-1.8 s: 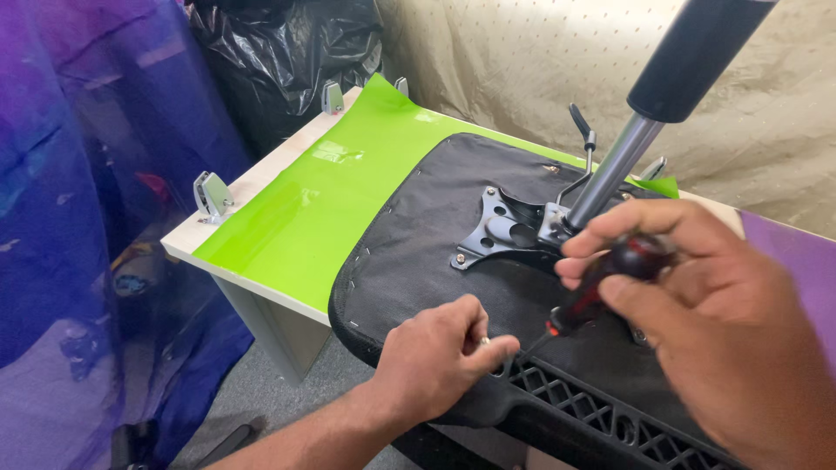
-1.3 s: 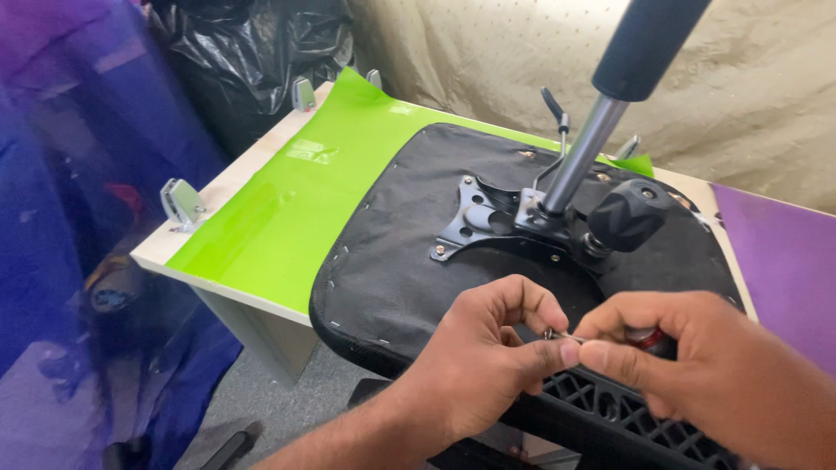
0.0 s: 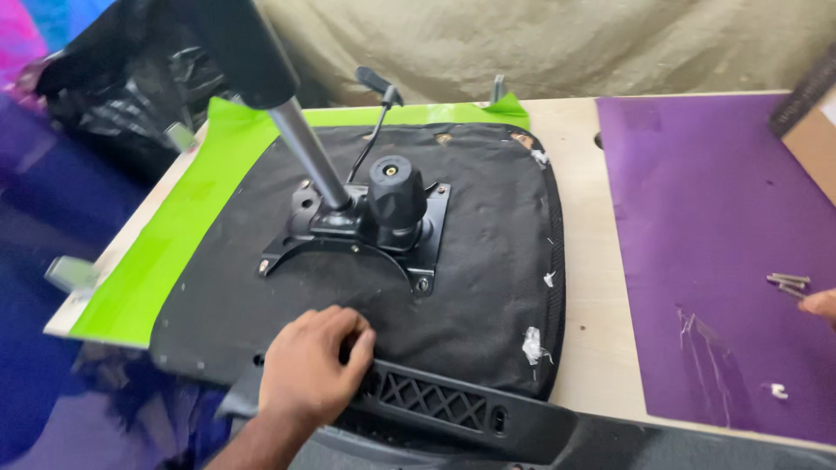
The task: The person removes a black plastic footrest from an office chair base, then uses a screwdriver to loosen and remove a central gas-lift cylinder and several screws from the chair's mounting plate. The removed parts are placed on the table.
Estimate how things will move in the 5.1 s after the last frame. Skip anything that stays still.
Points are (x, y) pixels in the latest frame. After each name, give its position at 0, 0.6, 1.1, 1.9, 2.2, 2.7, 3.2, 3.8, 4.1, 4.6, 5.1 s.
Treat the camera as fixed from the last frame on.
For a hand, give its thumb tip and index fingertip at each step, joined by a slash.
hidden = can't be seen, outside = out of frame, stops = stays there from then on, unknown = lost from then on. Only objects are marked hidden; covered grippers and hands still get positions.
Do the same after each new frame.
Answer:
black plastic lattice armrest: (372, 388) (377, 384) (377, 380) (398, 380) (411, 381) (409, 379) outside outside outside (54, 368) (64, 259)
red and black screwdriver: hidden hidden (797, 351) (552, 399) (584, 434) (577, 436) outside outside outside outside (82, 385)
long silver screw: (792, 291) (762, 271) (767, 275) (783, 285) stops
left hand: (371, 336)/(361, 340) (378, 323)/(368, 329) (376, 321)/(368, 329) (277, 418)/(256, 321) (285, 432)/(285, 329) (281, 421)/(287, 334) outside outside outside/(11, 438) outside/(15, 342) (39, 303)/(52, 302)
right hand: (788, 293)/(788, 294) (771, 264)/(792, 291) (677, 264)/(693, 280) (500, 445)/(515, 371) (518, 469)/(554, 390) (526, 463)/(555, 397) outside outside outside outside outside/(38, 348)

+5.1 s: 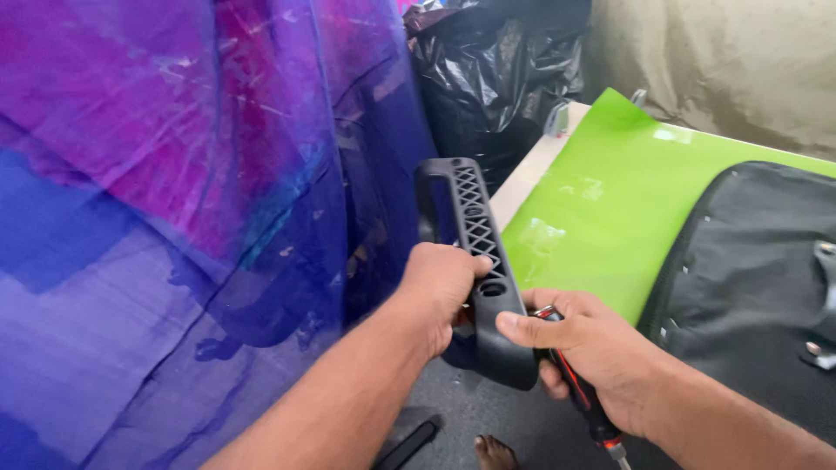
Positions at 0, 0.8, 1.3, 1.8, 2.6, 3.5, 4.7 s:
black plastic lattice armrest: (474, 215) (488, 204) (488, 244) (438, 252) stops
red and black screwdriver: (588, 402) (565, 388) outside outside outside outside outside
left hand: (488, 262)/(488, 263) (491, 324)/(474, 293) (519, 352)/(485, 312) outside outside (767, 343)/(770, 336) (828, 362)/(811, 350)
right hand: (495, 313)/(494, 315) (493, 308)/(488, 310) (519, 429)/(506, 404) outside outside outside outside

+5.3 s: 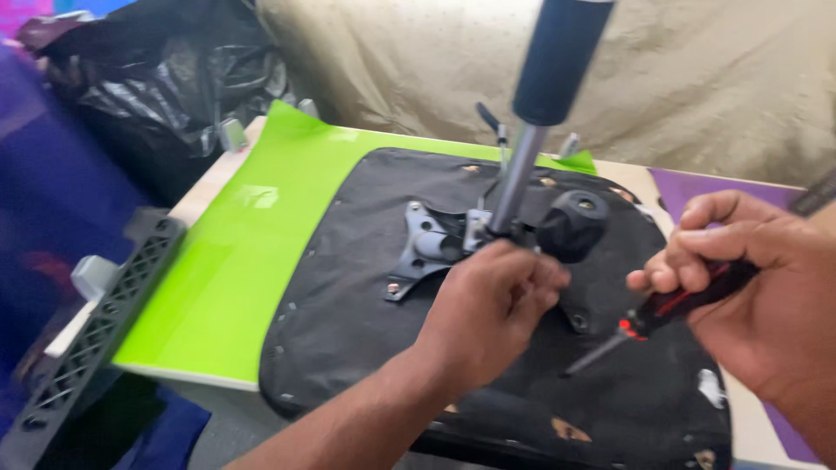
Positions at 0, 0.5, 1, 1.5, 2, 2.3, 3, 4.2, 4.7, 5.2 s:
red and black screwdriver: (660, 311) (709, 369) (664, 332) (616, 331) (611, 324) (611, 323) (577, 315) (584, 288) stops
black tilt tension knob: (573, 225) (562, 221) (577, 210) (569, 212) (562, 217) (564, 217) (566, 213) (568, 208) (561, 208) (562, 213)
left hand: (546, 299)/(554, 281) (594, 239)/(574, 189) (612, 226)/(593, 180) (602, 227)/(577, 181) (592, 258)/(577, 196) (596, 255)/(575, 193) (600, 246)/(575, 183) (603, 222)/(579, 188) (598, 219)/(565, 192) (592, 249)/(568, 201)
right hand: (701, 233)/(693, 222) (663, 297)/(658, 300) (624, 343)/(598, 327) (617, 364)/(588, 348) (619, 362)/(592, 353) (618, 362)/(591, 351) (620, 373)/(603, 380) (622, 354)/(632, 338) (609, 360)/(617, 345) (609, 362)/(621, 348)

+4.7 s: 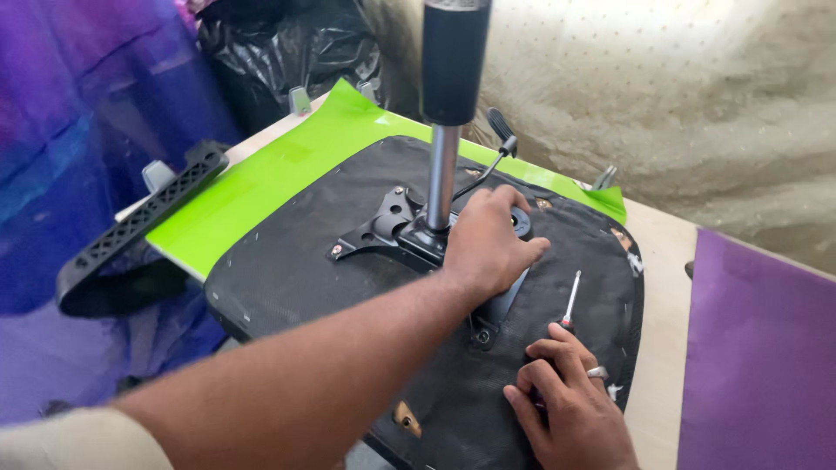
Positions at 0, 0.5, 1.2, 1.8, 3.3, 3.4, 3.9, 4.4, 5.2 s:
left hand: (544, 248)/(519, 210) (520, 274)/(520, 220) (535, 260)/(514, 210) (531, 266)/(517, 205) (545, 246)/(518, 192) (543, 246)/(509, 197) (538, 257)/(528, 217) (529, 263)/(526, 216) (544, 252)/(533, 209)
right hand: (507, 393)/(523, 383) (504, 395)/(521, 386) (560, 124)/outside (545, 294)/(518, 239) (510, 357)/(507, 352) (510, 359)/(507, 352) (506, 367)/(500, 355) (507, 362)/(503, 353) (510, 359)/(506, 355)

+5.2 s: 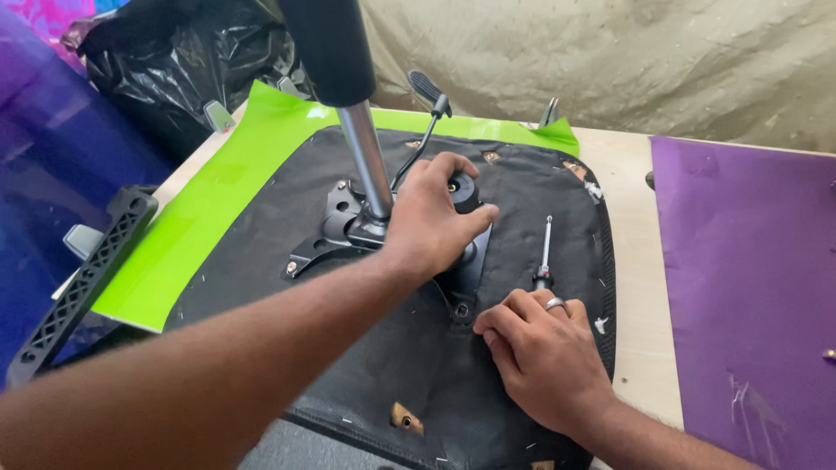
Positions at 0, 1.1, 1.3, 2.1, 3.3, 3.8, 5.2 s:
left hand: (492, 215)/(469, 173) (486, 226)/(470, 160) (486, 209)/(455, 175) (490, 215)/(450, 165) (492, 188)/(483, 175) (481, 198)/(459, 181) (475, 169)/(468, 177)

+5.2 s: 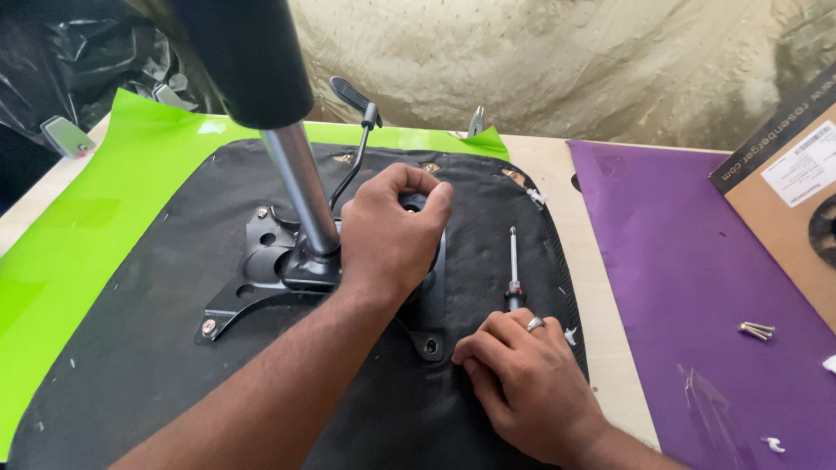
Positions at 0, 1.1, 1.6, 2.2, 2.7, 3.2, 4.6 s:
black tilt tension knob: (414, 209) (416, 224) (406, 223) (413, 242) (406, 232) (414, 249) (406, 237)
left hand: (444, 187)/(434, 195) (443, 195)/(431, 197) (431, 197)/(423, 207) (438, 165)/(426, 170) (433, 242)/(368, 197) (436, 179)/(438, 211) (452, 278)/(348, 230)

